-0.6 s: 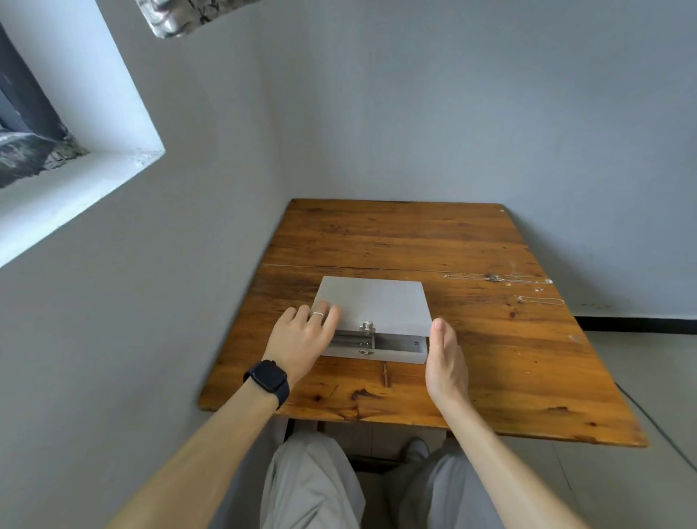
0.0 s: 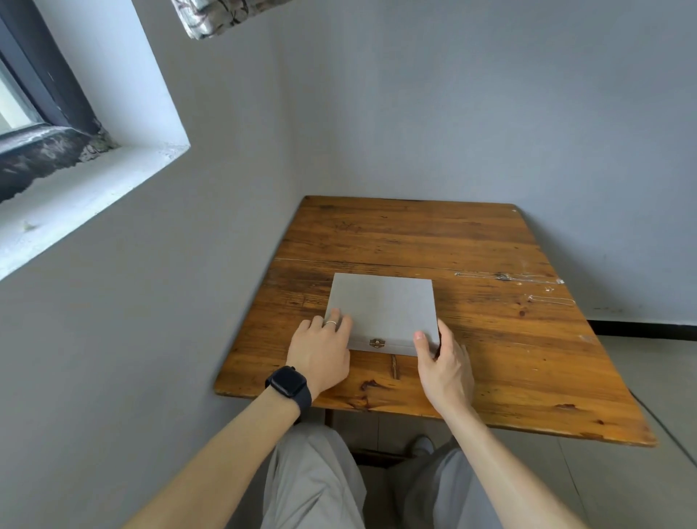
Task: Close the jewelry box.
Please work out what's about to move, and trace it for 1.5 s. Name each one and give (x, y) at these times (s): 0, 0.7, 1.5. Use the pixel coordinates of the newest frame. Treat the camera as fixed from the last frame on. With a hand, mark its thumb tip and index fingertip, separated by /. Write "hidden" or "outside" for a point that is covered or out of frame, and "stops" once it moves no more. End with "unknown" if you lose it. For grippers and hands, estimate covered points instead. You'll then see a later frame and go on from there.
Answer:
left hand: (342, 340)/(346, 315) (357, 325)/(355, 302) (359, 323)/(352, 303)
right hand: (420, 332)/(438, 320) (381, 337)/(437, 321) (375, 350)/(439, 323)

